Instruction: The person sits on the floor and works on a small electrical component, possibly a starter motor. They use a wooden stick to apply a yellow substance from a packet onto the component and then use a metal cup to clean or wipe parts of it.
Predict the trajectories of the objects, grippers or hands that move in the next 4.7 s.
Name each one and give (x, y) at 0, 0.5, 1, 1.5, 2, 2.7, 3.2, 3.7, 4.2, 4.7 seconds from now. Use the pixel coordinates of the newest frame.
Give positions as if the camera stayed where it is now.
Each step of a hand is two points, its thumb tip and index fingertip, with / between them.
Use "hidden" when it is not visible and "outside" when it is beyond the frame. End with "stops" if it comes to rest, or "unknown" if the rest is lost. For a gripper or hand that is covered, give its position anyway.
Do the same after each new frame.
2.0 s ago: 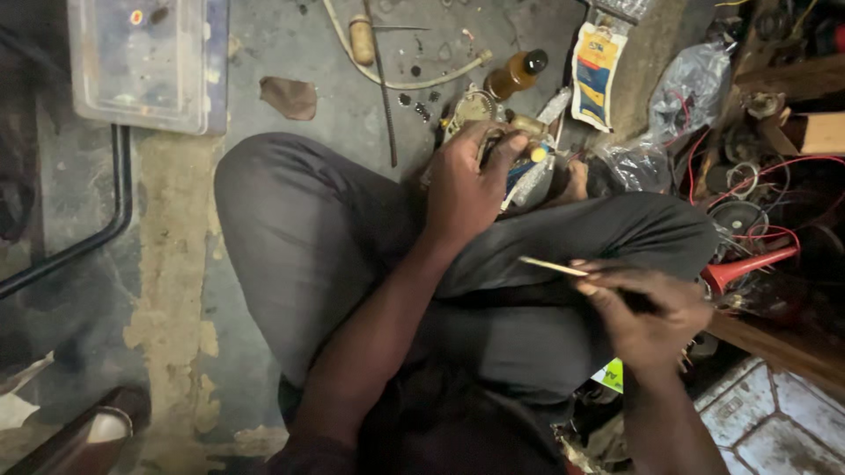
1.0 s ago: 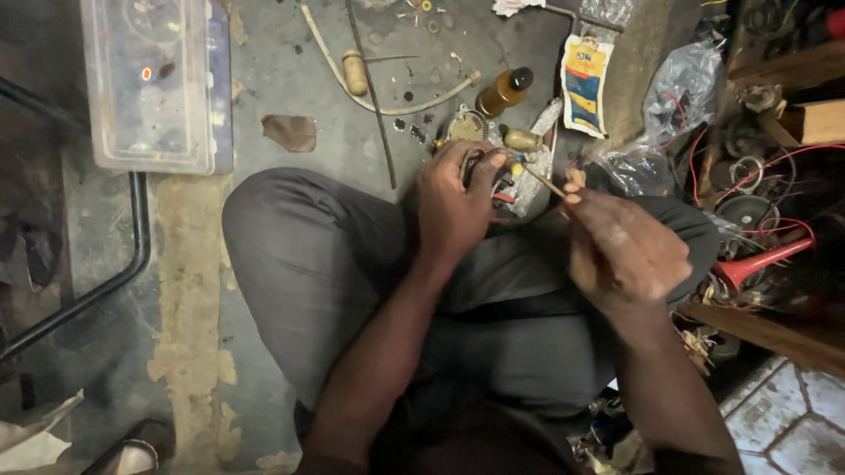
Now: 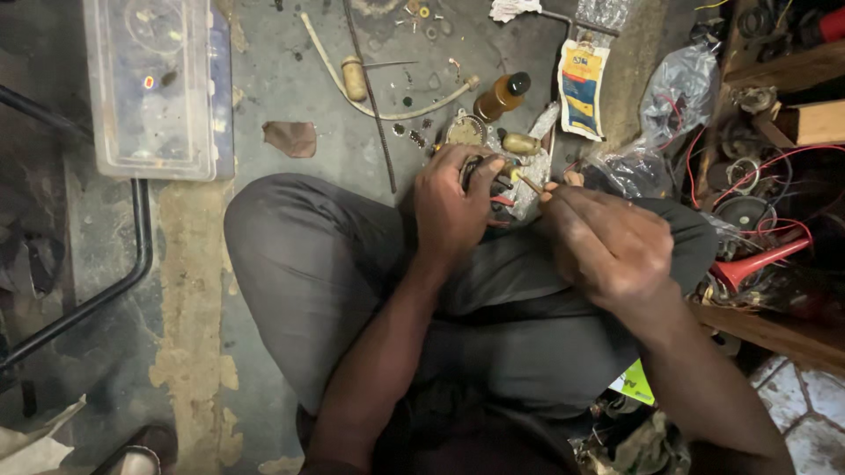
thin wooden stick: (531, 183) (535, 189) (549, 196) (522, 175) (502, 173) (477, 180) (431, 131) (431, 137) stops
blue grease packet: (486, 166) (492, 167) (471, 143) (358, 148) stops
left hand: (493, 161)/(486, 158) (494, 164)/(487, 155) (469, 146)/(461, 135) (369, 87)/(351, 97) (493, 191)/(490, 180) (475, 193)/(477, 198) (426, 155)/(436, 163) (439, 152)/(441, 156) stops
right hand: (557, 217)/(554, 199) (566, 212)/(561, 194) (584, 199)/(571, 211) (543, 194)/(527, 200) (513, 196)/(499, 201) (517, 191)/(478, 159) (515, 198)/(524, 128) (486, 203)/(480, 149) (475, 188)/(466, 133) (453, 197)/(463, 118)

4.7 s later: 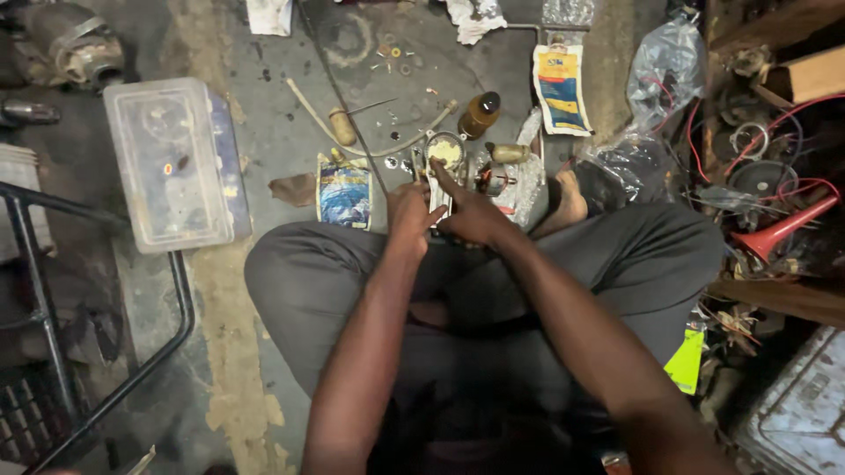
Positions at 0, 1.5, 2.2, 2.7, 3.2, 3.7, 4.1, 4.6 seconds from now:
right hand: (437, 223)/(430, 150) (464, 219)/(451, 157) (466, 201)/(461, 149) (471, 229)/(454, 162) (476, 230)/(458, 168) (473, 207)/(460, 162) (474, 225)/(470, 214) (475, 223)/(457, 168)

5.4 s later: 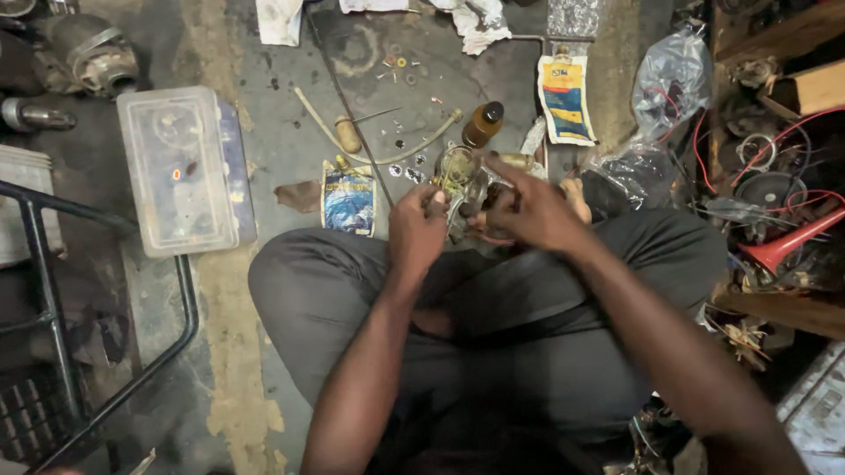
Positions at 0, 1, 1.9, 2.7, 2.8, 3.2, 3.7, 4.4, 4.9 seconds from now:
thin wooden stick: (442, 189) (458, 178) (459, 177) (453, 175) (453, 179) (448, 187) (414, 160) (399, 163) (399, 163)
left hand: (440, 195)/(442, 195) (449, 197)/(441, 195) (447, 197)/(440, 195) (441, 195)/(437, 193) (443, 196)/(439, 193) (447, 198)/(439, 194) (405, 173)/(402, 171) (462, 235)/(420, 189) (470, 227)/(448, 212)
right hand: (487, 219)/(477, 148) (492, 208)/(472, 153) (515, 204)/(481, 155) (502, 204)/(474, 163) (499, 204)/(469, 164) (487, 233)/(462, 179) (501, 209)/(500, 153) (497, 215)/(483, 175) (475, 228)/(471, 179)

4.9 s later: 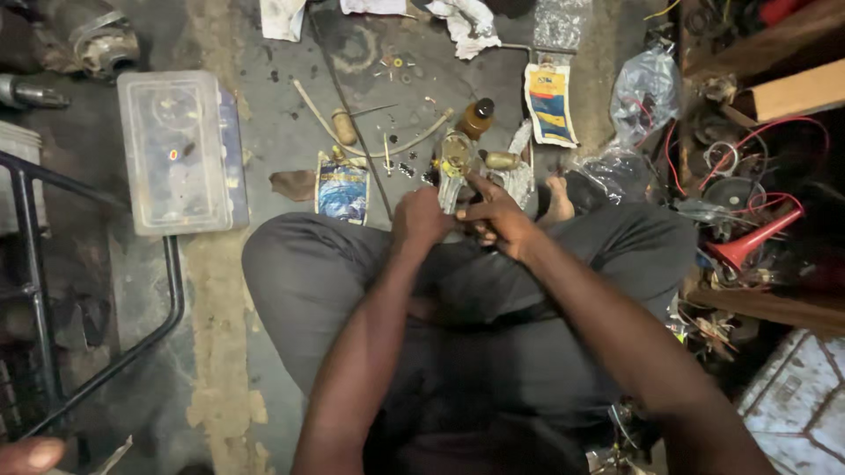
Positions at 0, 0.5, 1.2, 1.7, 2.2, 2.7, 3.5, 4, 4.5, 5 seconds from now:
right hand: (463, 216)/(459, 173) (456, 210)/(456, 165) (527, 170)/(474, 187) (518, 182)/(503, 165) (507, 186)/(501, 175) (454, 191)/(485, 198) (476, 224)/(453, 188) (494, 223)/(467, 181) (471, 223)/(452, 202) (464, 213)/(456, 164)

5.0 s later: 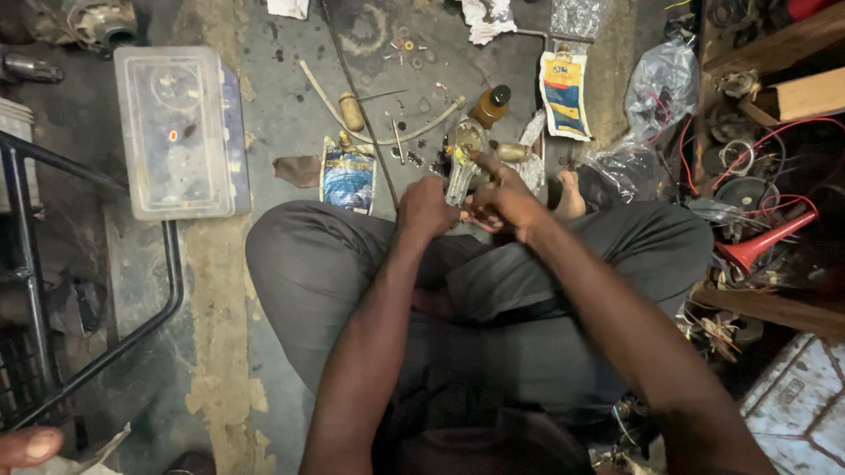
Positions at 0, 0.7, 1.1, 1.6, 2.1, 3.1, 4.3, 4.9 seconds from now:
metal gear housing: (463, 153) (465, 155) (464, 161) (443, 174) stops
dark cloth rag: hidden hidden hidden (418, 402) (417, 404) (429, 307) (473, 330) (482, 268)
left hand: (466, 215)/(452, 198) (471, 210)/(452, 198) (457, 221)/(435, 202) (427, 214)/(428, 208) (315, 174)/(296, 161) (462, 317)/(452, 290) (507, 363)/(450, 258) (490, 292)/(460, 219)
right hand: (477, 205)/(469, 155) (481, 215)/(482, 168) (515, 187)/(486, 163) (461, 426)/(434, 417) (462, 422)/(456, 409) (433, 350)/(416, 343) (482, 360)/(466, 274) (621, 252)/(500, 203)

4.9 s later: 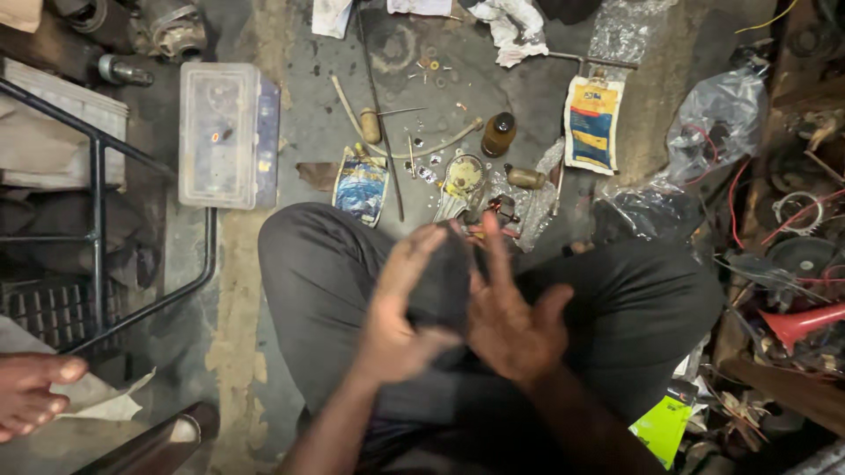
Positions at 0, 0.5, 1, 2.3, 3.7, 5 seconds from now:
dark cloth rag: (442, 284) (418, 258) (365, 335) hidden (356, 412) (356, 412)
left hand: (443, 308)/(422, 235) (432, 259)/(412, 205) (333, 290)/(352, 313) (401, 367)/(385, 353) (406, 237)/(402, 183) (420, 245)/(420, 178)
right hand: (573, 293)/(484, 224) (587, 245)/(466, 201) (445, 373)/(391, 290) outside (488, 173)/(483, 135) (483, 177)/(486, 139)

